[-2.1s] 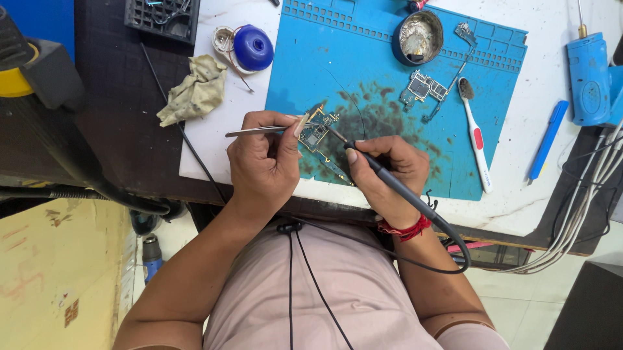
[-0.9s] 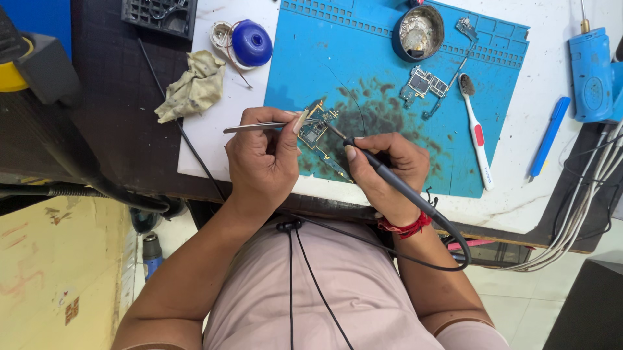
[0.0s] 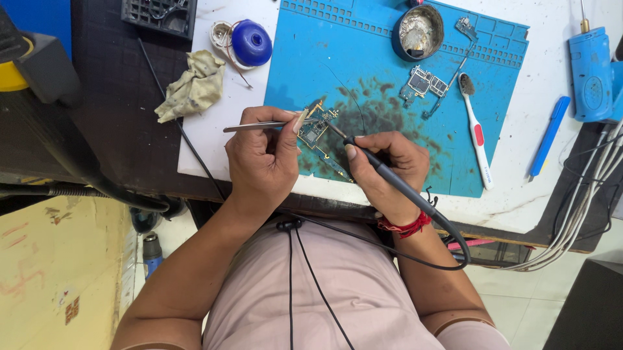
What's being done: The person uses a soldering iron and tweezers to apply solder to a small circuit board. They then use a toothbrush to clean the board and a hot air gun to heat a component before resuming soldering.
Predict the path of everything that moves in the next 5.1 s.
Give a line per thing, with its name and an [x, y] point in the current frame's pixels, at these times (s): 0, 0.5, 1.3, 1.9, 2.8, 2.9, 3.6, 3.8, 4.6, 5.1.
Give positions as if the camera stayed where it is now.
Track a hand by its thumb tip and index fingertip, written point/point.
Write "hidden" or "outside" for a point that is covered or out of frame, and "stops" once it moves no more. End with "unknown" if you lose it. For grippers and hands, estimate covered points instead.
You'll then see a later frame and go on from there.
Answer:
metal tweezers: [272, 124] [271, 124] [271, 124] [270, 124] [271, 124] [271, 124] [270, 125] [269, 124] [283, 117] outside
dark grey corded soldering iron: [380, 166] [380, 167] [380, 167] [379, 166] [379, 167] [379, 167] [385, 168] [392, 173] [418, 167] [452, 155]
left hand: [298, 121]/[286, 116] [298, 121]/[286, 116] [298, 121]/[286, 116] [298, 120]/[286, 115] [298, 120]/[286, 115] [298, 121]/[286, 116] [297, 122]/[287, 115] [296, 120]/[286, 114] [316, 118]/[311, 103] [431, 7]/outside
right hand: [353, 147]/[360, 143] [354, 147]/[360, 144] [353, 148]/[361, 144] [354, 147]/[360, 144] [353, 148]/[360, 143] [353, 146]/[360, 142] [360, 146]/[367, 144] [369, 149]/[375, 150] [400, 140]/[412, 133] [435, 125]/[447, 119]

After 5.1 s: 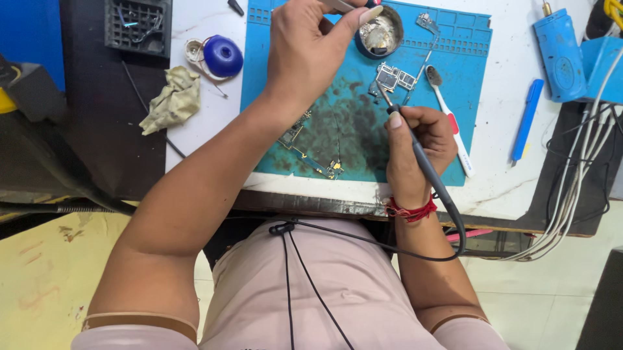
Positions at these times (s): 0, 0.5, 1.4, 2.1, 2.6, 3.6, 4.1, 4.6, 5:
metal tweezers: [342, 6] [346, 5] [339, 5] [349, 6] [241, 95] [235, 128] stops
dark grey corded soldering iron: [416, 145] [413, 144] [411, 143] [408, 144] [394, 154] [342, 169] stops
left hand: [365, 10]/[365, 2] [370, 9]/[369, 1] [364, 8]/[362, 2] outside/[362, 4] [271, 93]/[266, 88] [258, 120]/[251, 119] stops
right hand: [395, 118]/[406, 111] [394, 118]/[402, 112] [391, 116]/[400, 110] [388, 116]/[396, 112] [370, 127]/[378, 123] [314, 150]/[324, 148] stops

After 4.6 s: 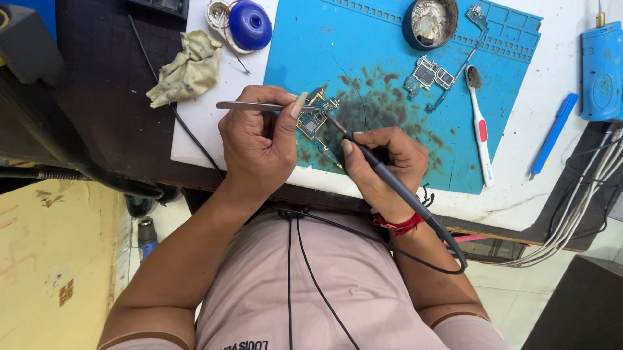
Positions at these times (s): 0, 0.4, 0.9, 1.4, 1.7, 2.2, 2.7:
dark grey corded soldering iron: [378, 166] [377, 165] [377, 165] [417, 172] [424, 172] [429, 183] [419, 192]
right hand: [349, 142]/[360, 139] [348, 142]/[358, 139] [349, 141]/[360, 138] [396, 142]/[407, 141] [405, 146]/[414, 147] [406, 158]/[415, 161] [400, 166]/[409, 167]

